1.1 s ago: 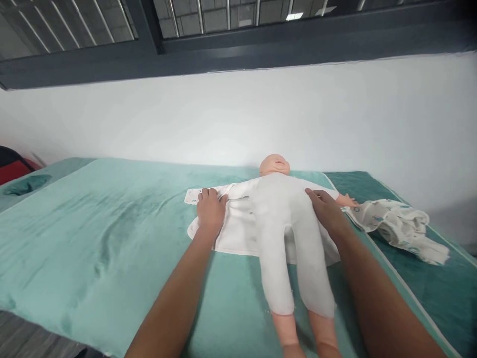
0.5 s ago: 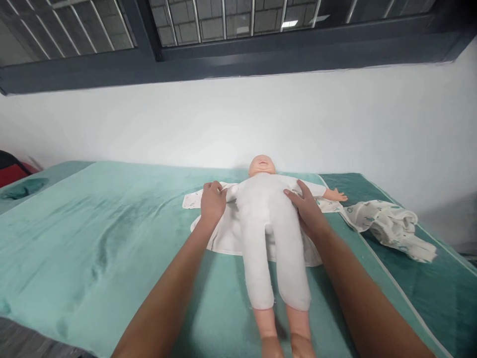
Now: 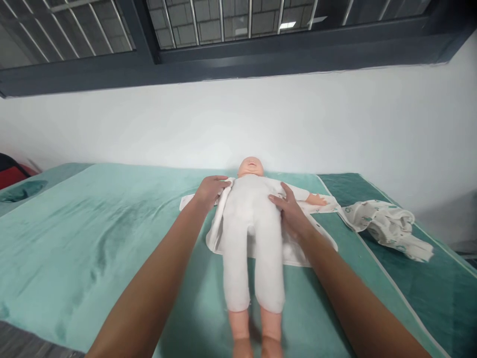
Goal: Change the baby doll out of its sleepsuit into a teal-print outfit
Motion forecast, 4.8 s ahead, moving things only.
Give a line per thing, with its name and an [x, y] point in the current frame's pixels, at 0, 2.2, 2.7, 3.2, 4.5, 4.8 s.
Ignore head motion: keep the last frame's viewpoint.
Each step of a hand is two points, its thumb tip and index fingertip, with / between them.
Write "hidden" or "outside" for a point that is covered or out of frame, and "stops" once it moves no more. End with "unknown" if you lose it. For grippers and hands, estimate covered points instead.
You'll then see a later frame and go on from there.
baby doll: [252, 211] [237, 203] [244, 218] stops
white teal-print baby shirt: [250, 221] hidden [248, 199] [241, 223] stops
white teal-print baby pants: [385, 224] [385, 224] [385, 224] [376, 216] hidden hidden
left hand: [234, 184]/[230, 180] [274, 195]/[275, 183] [234, 173]/[239, 168] [218, 218]/[212, 229] unknown

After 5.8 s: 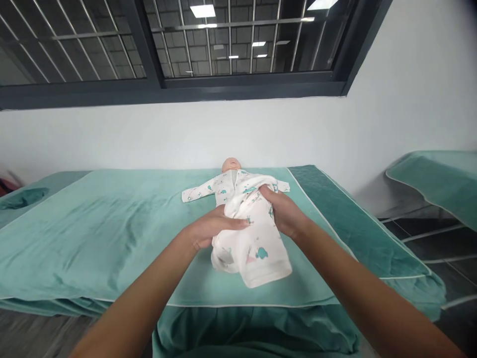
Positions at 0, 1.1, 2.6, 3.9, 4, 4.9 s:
white teal-print baby pants: [250, 234] [258, 258] [254, 211] [243, 213] [242, 214] [242, 220]
left hand: [247, 219]/[254, 208] [263, 248]/[266, 241] [245, 204]/[249, 197] [240, 195]/[243, 194] [237, 190]/[240, 188] [238, 206]/[243, 207]
right hand: [259, 187]/[246, 189] [264, 242]/[260, 246] [262, 189]/[264, 189] [241, 195]/[236, 195] [238, 207]/[235, 203] [236, 207]/[231, 205]

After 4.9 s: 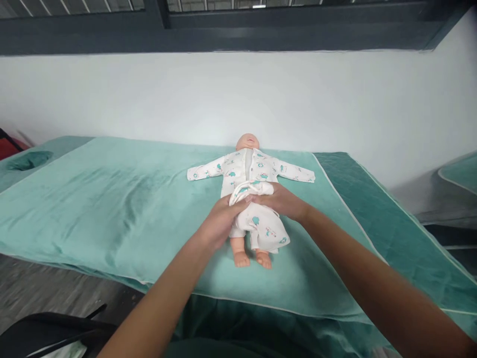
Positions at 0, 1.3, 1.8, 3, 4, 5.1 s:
white teal-print baby shirt: [248, 169] [248, 169] [248, 169] [249, 179] [249, 170] [249, 170]
white teal-print baby pants: [257, 215] [252, 247] [244, 222] [248, 223] [247, 209] [251, 209]
left hand: [255, 198]/[259, 199] [226, 242]/[227, 242] [221, 195]/[226, 189] [199, 186]/[196, 184] [232, 167]/[223, 172] [229, 178]/[228, 173]
right hand: [250, 198]/[243, 192] [247, 229]/[250, 234] [248, 213]/[248, 211] [312, 198]/[315, 200] [268, 180]/[277, 188] [267, 181]/[268, 175]

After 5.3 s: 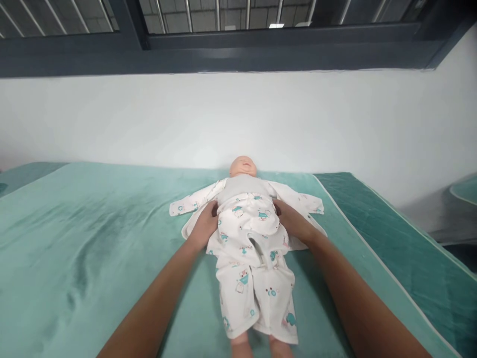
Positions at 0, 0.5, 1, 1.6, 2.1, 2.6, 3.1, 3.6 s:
white teal-print baby pants: [253, 257] [251, 256] [251, 255] [251, 259] [249, 248] stops
left hand: [226, 215]/[227, 203] [228, 210]/[230, 199] [217, 206]/[219, 200] [227, 206]/[224, 211] [222, 182]/[220, 188] [221, 182]/[221, 184] [230, 241]/[229, 217] [219, 325]/[221, 303]
right hand: [266, 219]/[263, 209] [266, 209]/[261, 201] [274, 204]/[271, 200] [260, 202]/[266, 205] [257, 183]/[261, 190] [259, 178]/[260, 183] [270, 203]/[262, 187] [270, 299]/[261, 285]

